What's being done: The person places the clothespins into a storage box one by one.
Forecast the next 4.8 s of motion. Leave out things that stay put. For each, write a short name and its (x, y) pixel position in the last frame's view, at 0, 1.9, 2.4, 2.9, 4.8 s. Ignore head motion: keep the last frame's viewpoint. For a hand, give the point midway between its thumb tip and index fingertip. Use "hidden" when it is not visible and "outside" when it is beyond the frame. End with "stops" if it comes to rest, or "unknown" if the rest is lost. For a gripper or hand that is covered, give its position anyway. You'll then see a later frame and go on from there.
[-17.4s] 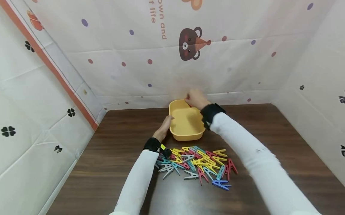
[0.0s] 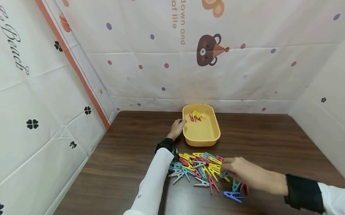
light blue clothespin: (224, 175) (202, 125) stops
dark blue clothespin: (233, 196) (233, 196) (229, 195) (230, 187) (205, 122)
right hand: (224, 175) (220, 140) (229, 202) (228, 191) (203, 115)

